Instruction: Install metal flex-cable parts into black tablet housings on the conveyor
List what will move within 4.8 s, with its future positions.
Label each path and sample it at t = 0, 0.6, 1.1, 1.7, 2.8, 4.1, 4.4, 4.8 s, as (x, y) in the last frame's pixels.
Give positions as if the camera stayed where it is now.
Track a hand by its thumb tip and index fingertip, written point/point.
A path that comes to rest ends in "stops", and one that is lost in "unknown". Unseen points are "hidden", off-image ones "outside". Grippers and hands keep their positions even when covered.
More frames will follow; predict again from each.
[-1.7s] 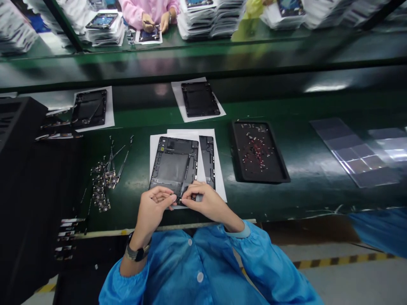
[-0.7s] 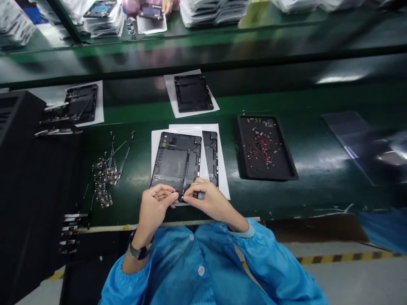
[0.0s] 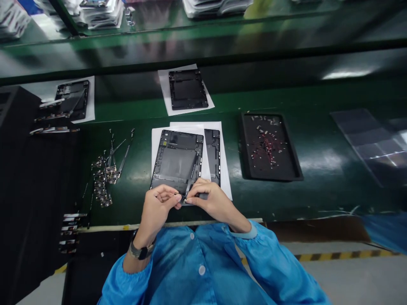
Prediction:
black tablet housing on white sheet: (178, 163) (178, 163) (176, 170) (172, 162) (148, 88) (111, 92) stops
black tablet housing on white sheet: (188, 89) (188, 89) (171, 88) (168, 85) (181, 163) stops
metal flex cable with small board: (188, 186) (175, 176) (174, 179) (170, 171) (144, 95) (109, 96) stops
left hand: (183, 195)/(177, 195) (162, 184)/(160, 184) (163, 133)/(157, 130) (156, 124)/(154, 126) (132, 57)/(130, 58) (89, 177)/(91, 167) (93, 169)/(95, 163) (62, 179)/(72, 177)
right hand: (183, 198)/(186, 203) (195, 175)/(191, 176) (187, 98)/(193, 97) (182, 83)/(186, 87) (201, 174)/(199, 177) (191, 189)/(190, 189) stops

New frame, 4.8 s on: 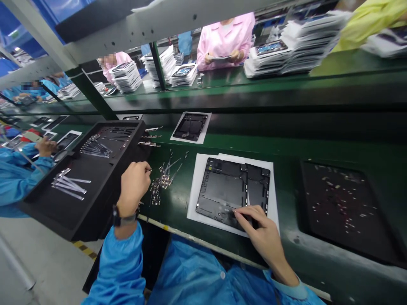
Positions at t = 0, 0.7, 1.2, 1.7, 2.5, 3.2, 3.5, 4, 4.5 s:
black tablet housing on white sheet: (222, 191) (222, 191) (222, 191) (222, 191) (222, 191) (220, 190) (218, 191) (211, 161) (213, 126)
metal flex cable with small board: (149, 173) (234, 199) (234, 200) (234, 201) (241, 208) (222, 206) (221, 207) (218, 181) (220, 141)
left hand: (148, 171)/(151, 172) (232, 210)/(224, 207) (232, 212)/(224, 209) (233, 215)/(224, 212) (237, 219)/(226, 213) (212, 163)/(211, 158) (209, 160)/(209, 157) (220, 127)/(216, 127) (218, 103)/(216, 104)
right hand: (235, 212)/(234, 214) (234, 211)/(231, 216) (233, 214)/(230, 218) (233, 216)/(231, 220) (231, 217)/(233, 224) (241, 207)/(234, 203) (265, 205)/(257, 205) (266, 203)/(258, 203) (268, 202)/(259, 200)

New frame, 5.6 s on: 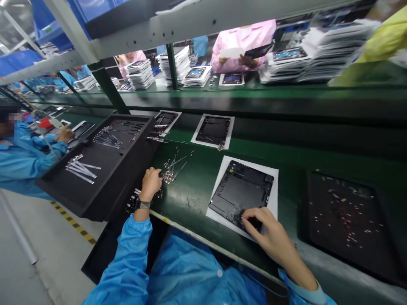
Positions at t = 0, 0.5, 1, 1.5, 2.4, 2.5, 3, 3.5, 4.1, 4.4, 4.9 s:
metal flex cable with small board: hidden (156, 191) (202, 181) (257, 204) (257, 206) (257, 206) (258, 206) (257, 207) (258, 207) (257, 207) (255, 202)
left hand: (160, 177)/(162, 172) (156, 173)/(159, 175) (184, 187)/(178, 177) (251, 210)/(240, 204) (248, 212)/(241, 206) (249, 212)/(241, 206) (250, 212)/(244, 206) (249, 213)/(245, 208) (249, 214)/(245, 209) (249, 214)/(246, 209) (243, 213)/(239, 211)
right hand: (243, 217)/(243, 221) (244, 214)/(243, 216) (248, 215)/(246, 217) (250, 215)/(248, 220) (251, 216)/(251, 222) (251, 216)/(251, 221) (252, 216)/(251, 221) (250, 217)/(249, 222) (250, 217)/(249, 222) (250, 217)/(250, 222) (264, 211)/(257, 207)

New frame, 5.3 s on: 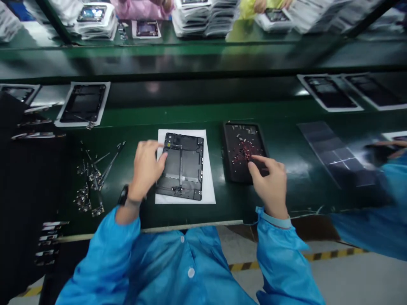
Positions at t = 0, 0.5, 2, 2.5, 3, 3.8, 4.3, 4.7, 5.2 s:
black tablet housing on white sheet: (181, 166) (180, 162) (105, 90) stops
metal flex cable with small board: (181, 173) (179, 172) (102, 94) stops
metal flex cable with small board: hidden hidden hidden hidden (84, 178) (160, 193) (172, 186) (172, 189) (169, 188)
left hand: (167, 153)/(167, 147) (170, 128)/(169, 128) (88, 228)/(87, 213) (77, 176)/(78, 170) (78, 176)/(76, 172) (148, 183)/(146, 167) (175, 165)/(178, 164) (178, 167)/(182, 170) (176, 165)/(177, 164)
right hand: (251, 163)/(249, 158) (265, 163)/(259, 160) (243, 132)/(252, 143) (258, 130)/(263, 136) (274, 136)/(277, 136) (212, 148)/(214, 145) (182, 165)/(178, 158) (182, 166)/(177, 158) (181, 168)/(180, 172)

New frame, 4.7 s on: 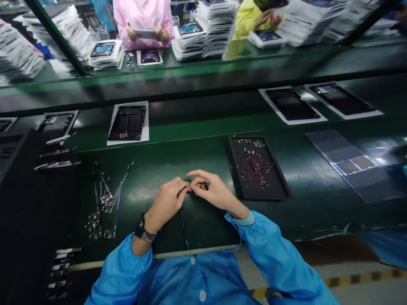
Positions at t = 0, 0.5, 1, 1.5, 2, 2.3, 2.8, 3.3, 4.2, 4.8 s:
metal flex cable with small board: (182, 212) (179, 210) (175, 210) (171, 214) (171, 213) (169, 215) (169, 215) (173, 216) (142, 190) (137, 200)
left hand: (187, 188)/(191, 190) (185, 186)/(186, 184) (185, 186)/(186, 188) (186, 192)/(187, 195) (185, 189)/(185, 190) (187, 194)/(187, 197) (187, 192)/(187, 195) (187, 191)/(186, 193) (146, 199)/(149, 194) unknown
right hand: (191, 187)/(186, 178) (190, 188)/(189, 192) (187, 193)/(189, 194) (188, 193)/(188, 196) (187, 197)/(187, 199) (187, 201)/(189, 203) (186, 200)/(188, 202) (186, 197)/(188, 199) (258, 175)/(252, 173) (243, 174)/(248, 175)

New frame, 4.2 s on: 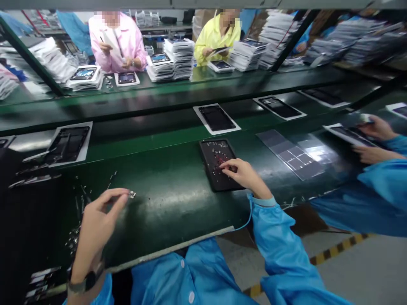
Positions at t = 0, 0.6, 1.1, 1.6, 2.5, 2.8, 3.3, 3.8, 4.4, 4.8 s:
metal flex cable with small board: (127, 197) (122, 207) stops
metal flex cable with small board: hidden hidden (86, 220) (85, 210) (133, 206) (167, 212) (169, 216) (166, 217) (163, 219) (160, 224)
right hand: (224, 170)/(220, 168) (213, 170)/(217, 171) (209, 159)/(214, 159) (181, 173)/(183, 174) (171, 190)/(170, 192) (167, 196)/(167, 200) (168, 195)/(167, 199) (167, 196)/(167, 201) (167, 196)/(166, 200) (167, 203)/(169, 207)

